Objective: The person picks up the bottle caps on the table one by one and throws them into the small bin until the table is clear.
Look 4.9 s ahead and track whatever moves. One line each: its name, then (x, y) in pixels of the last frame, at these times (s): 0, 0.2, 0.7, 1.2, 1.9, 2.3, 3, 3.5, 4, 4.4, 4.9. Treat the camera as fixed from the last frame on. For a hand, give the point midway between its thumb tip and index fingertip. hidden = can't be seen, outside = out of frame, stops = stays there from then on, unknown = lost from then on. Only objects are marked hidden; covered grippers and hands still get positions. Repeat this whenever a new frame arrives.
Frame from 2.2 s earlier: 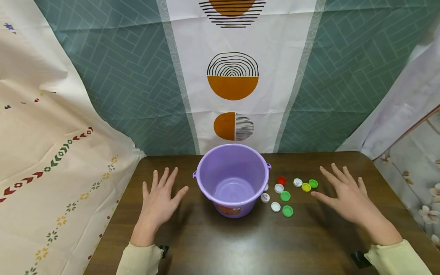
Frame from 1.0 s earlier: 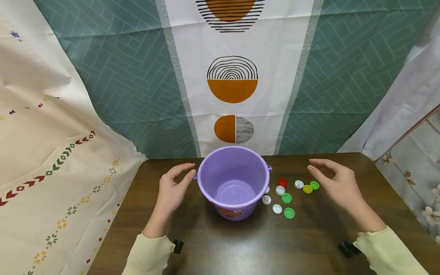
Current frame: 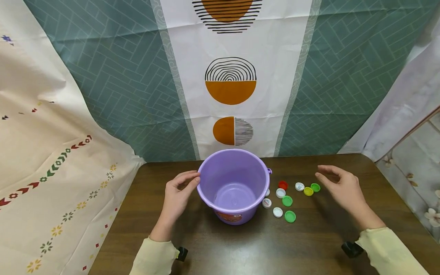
light green bottle cap: (316, 187) (316, 187) (316, 187) (316, 187) (316, 187) (314, 186) (314, 186) (318, 176) (310, 167) (302, 162) (290, 155)
right hand: (316, 171) (323, 173) (324, 183) (320, 190) (316, 190) (313, 190) (314, 188) (317, 178) (309, 170) (301, 165) (289, 158)

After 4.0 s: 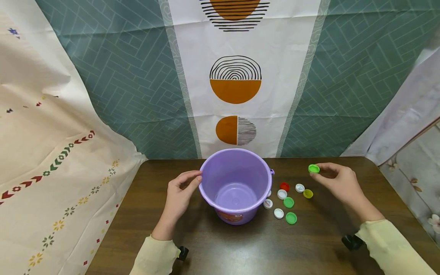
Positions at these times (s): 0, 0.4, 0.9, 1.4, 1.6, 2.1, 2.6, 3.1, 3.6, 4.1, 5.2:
light green bottle cap: (313, 169) (306, 164) (294, 156) (272, 152) (264, 155) (246, 160) (236, 163) (234, 163) (250, 204) stops
right hand: (312, 171) (304, 166) (292, 159) (270, 155) (262, 158) (243, 164) (233, 167) (231, 168) (231, 167) (235, 165) (301, 166)

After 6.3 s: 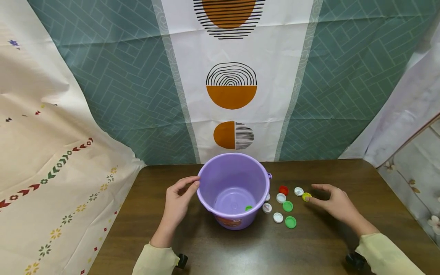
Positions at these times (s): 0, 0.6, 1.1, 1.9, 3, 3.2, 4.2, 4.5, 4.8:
yellow bottle cap: (307, 196) (307, 196) (307, 196) (308, 196) (298, 173) (294, 168) (281, 159) (270, 159) (261, 158)
right hand: (309, 192) (307, 199) (306, 199) (306, 197) (297, 176) (293, 171) (279, 162) (269, 161) (260, 161)

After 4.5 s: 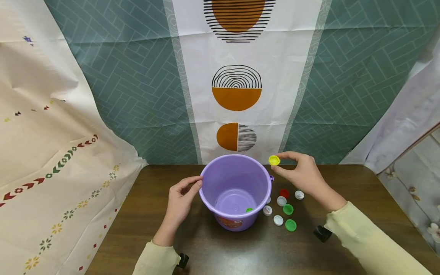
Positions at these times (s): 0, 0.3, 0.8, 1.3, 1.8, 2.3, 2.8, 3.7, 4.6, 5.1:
yellow bottle cap: (274, 160) (265, 159) (250, 161) (239, 165) (236, 166) (234, 181) (244, 209) stops
right hand: (272, 163) (263, 162) (247, 165) (236, 169) (232, 171) (230, 170) (232, 168) (254, 160) (294, 167) (303, 178)

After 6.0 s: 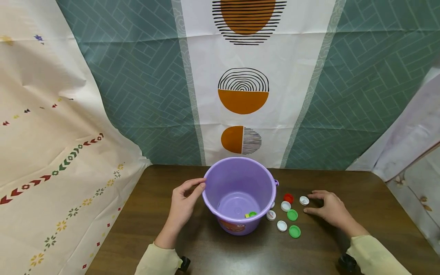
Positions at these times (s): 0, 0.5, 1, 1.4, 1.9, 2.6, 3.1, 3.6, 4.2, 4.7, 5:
white bottle cap: (304, 200) (304, 200) (303, 200) (307, 194) (304, 179) (290, 168) (280, 163) (265, 165) (249, 170) (245, 172) (243, 173)
right hand: (304, 203) (302, 204) (302, 202) (305, 196) (302, 181) (288, 171) (277, 166) (262, 169) (246, 174) (243, 177) (241, 178)

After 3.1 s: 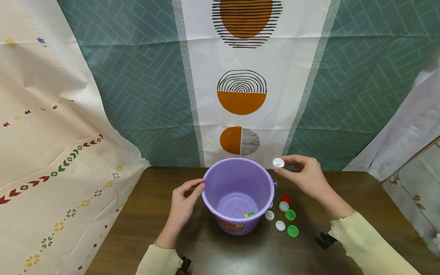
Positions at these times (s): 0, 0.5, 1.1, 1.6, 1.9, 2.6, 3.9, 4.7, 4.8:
white bottle cap: (278, 163) (263, 165) (248, 169) (244, 171) (242, 173) (251, 202) stops
right hand: (275, 165) (260, 169) (245, 173) (242, 175) (240, 176) (243, 175) (281, 169) (295, 179) (295, 180)

